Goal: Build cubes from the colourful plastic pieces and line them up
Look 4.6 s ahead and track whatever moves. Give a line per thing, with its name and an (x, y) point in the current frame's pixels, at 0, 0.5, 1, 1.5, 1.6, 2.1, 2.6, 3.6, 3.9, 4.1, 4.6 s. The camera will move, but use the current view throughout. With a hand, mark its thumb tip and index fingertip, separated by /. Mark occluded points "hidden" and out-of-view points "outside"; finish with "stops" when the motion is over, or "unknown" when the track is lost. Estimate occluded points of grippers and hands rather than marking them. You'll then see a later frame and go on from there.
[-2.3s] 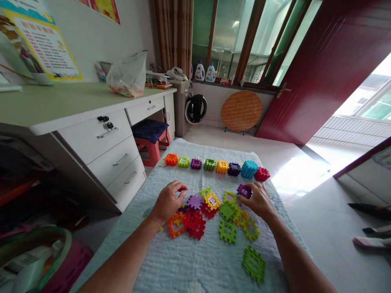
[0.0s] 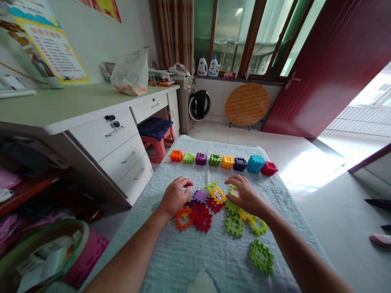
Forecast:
light purple solid tile: (200, 196) (200, 196) (209, 199) (213, 200) (213, 201) (223, 191) (206, 159) (202, 156) stops
yellow window tile: (218, 195) (218, 195) (218, 195) (218, 195) (218, 195) (218, 195) (218, 195) (218, 195) (220, 202) (224, 196) (228, 195)
left hand: (191, 188)/(194, 187) (201, 204)/(203, 192) (201, 203)/(209, 196) (193, 192)/(198, 188) (191, 191)/(196, 187) (193, 195)/(196, 191) (194, 192)/(198, 189) (198, 198)/(199, 192) (198, 223)/(204, 197) (194, 225)/(204, 197) (195, 220)/(204, 203)
right hand: (229, 194)/(224, 185) (227, 201)/(222, 196) (212, 208)/(209, 197) (216, 209)/(214, 203) (215, 209)/(213, 199) (223, 199)/(220, 187) (204, 164)/(204, 154) (218, 181)/(213, 172) (219, 212)/(215, 198) (221, 199)/(219, 196) (232, 188)/(230, 184)

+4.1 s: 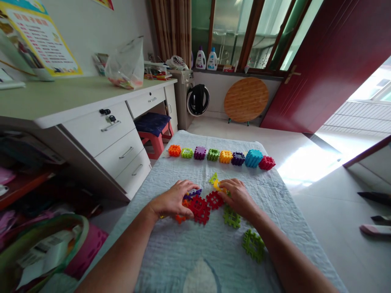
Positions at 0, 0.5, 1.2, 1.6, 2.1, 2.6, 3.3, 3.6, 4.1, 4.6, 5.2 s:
yellow window tile: (221, 188) (225, 188) (230, 186) (230, 186) (230, 186) (230, 186) (230, 186) (225, 184) (225, 184) (248, 191) (245, 190)
yellow-orange square tile: (244, 207) (244, 207) (244, 207) (244, 207) (241, 211) (246, 197) (250, 194) (252, 193) (252, 193) (248, 193) (245, 192)
green solid tile: (232, 199) (232, 199) (232, 199) (221, 194) (220, 198) stops
left hand: (192, 217)/(202, 190) (193, 212)/(202, 196) (190, 187)/(193, 182) stops
right hand: (219, 192)/(217, 190) (230, 182)/(228, 177) (238, 194)/(237, 184) (230, 196)/(226, 185) (242, 210)/(241, 201) (244, 191)/(243, 189) (228, 185)/(232, 178) (221, 189)/(224, 182) (221, 187)/(224, 178) (245, 196)/(246, 188) (244, 196)/(246, 186)

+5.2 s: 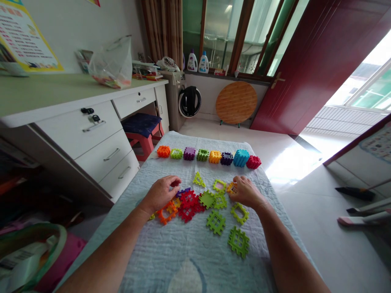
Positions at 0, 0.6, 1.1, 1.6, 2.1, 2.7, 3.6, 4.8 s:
yellow window tile: (232, 188) (215, 154) stops
yellow-orange square tile: (232, 190) (215, 156) (214, 156) (214, 156) (214, 154) hidden hidden hidden
lime square frame tile: (220, 186) (220, 186) (220, 186) (220, 186) (220, 186) (220, 186) (224, 180) (223, 182)
right hand: (232, 194)/(233, 185) (218, 160)/(216, 151) (218, 158)/(212, 148) (215, 159)/(212, 146) (220, 161)/(220, 147) (221, 190)/(222, 184) (221, 184)/(223, 177) (226, 193)/(219, 190)

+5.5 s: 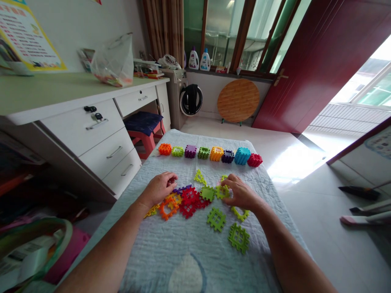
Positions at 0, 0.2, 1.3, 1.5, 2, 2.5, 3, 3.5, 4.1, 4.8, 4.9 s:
lime square frame tile: (224, 179) (224, 179) (228, 182) (225, 182) (215, 185) (175, 151) (178, 150) stops
lime window tile: (223, 192) (223, 193) (228, 180) (225, 181) (215, 184) (175, 150) (178, 148) stops
left hand: (175, 184)/(178, 181) (175, 184)/(178, 181) (187, 182)/(189, 176) (209, 189)/(213, 175) (218, 192)/(215, 181) (172, 157)/(174, 149) (173, 152)/(177, 145) (174, 158)/(181, 143) (176, 155)/(181, 151) (180, 165)/(186, 147) (183, 175)/(189, 160)
right hand: (226, 199)/(220, 186) (226, 202)/(221, 190) (228, 187)/(228, 178) (224, 188)/(224, 177) (218, 191)/(215, 176) (222, 184)/(221, 172) (225, 183)/(223, 174) (225, 184)/(222, 174) (226, 185)/(222, 175) (236, 190)/(237, 189) (240, 200)/(242, 196)

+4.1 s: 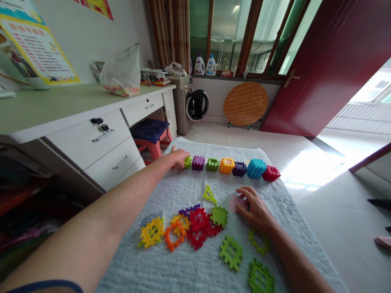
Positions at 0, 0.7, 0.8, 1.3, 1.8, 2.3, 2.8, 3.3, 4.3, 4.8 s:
lime square frame tile: (259, 241) (259, 241) (259, 241) (249, 223) (230, 219) (244, 210) (236, 202) (236, 203) (235, 201) (228, 204)
yellow window tile: (152, 232) (152, 232) (152, 232) (152, 232) (152, 232) (152, 232) (152, 232) (156, 230) (174, 198) (169, 203)
lime triangle tile: (141, 243) (141, 243) (141, 243) (141, 243) (141, 243) (141, 243) (141, 243) (155, 231) (193, 203) (193, 203)
left hand: (182, 168)/(187, 162) (188, 182)/(193, 161) (190, 195)/(197, 176) (201, 216)/(210, 205) (190, 204)/(197, 200) (175, 193)/(180, 190) (168, 200)/(168, 195) (154, 240)/(166, 225) (179, 195)/(184, 187) (214, 214)/(218, 193)
right hand: (240, 206)/(235, 193) (253, 214)/(254, 212) (259, 228)/(261, 222) (253, 218)/(250, 218) (223, 231)/(220, 213) (244, 214)/(242, 205) (235, 208)/(235, 196) (234, 210)/(234, 198) (235, 209)/(235, 194) (234, 214)/(231, 194)

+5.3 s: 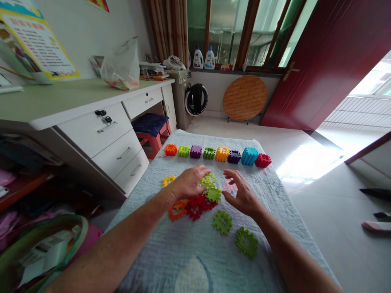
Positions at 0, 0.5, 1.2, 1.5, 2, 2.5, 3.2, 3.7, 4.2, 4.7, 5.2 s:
lime square frame tile: (207, 181) (184, 146) stops
lime triangle tile: (205, 178) (205, 178) (205, 178) (205, 178) (205, 178) (205, 179) (191, 167) (189, 174) (191, 175) (184, 143) (187, 146)
lime triangle tile: (191, 184) (191, 184) (191, 184) (191, 184) (191, 181) (190, 179) (188, 176) (190, 176) (193, 177) (184, 143) (188, 146)
left hand: (205, 187)/(213, 173) (177, 151)/(185, 144) (180, 152)/(188, 140) (187, 168)/(194, 162) (189, 187)/(190, 180) (198, 180)/(208, 175) (186, 168)/(190, 165) (190, 178)/(192, 170) (188, 180)/(191, 175) (183, 146)/(181, 143) (187, 149)/(186, 146)
right hand: (226, 192)/(223, 173) (233, 183)/(230, 173) (233, 184)/(229, 174) (233, 185)/(229, 175) stops

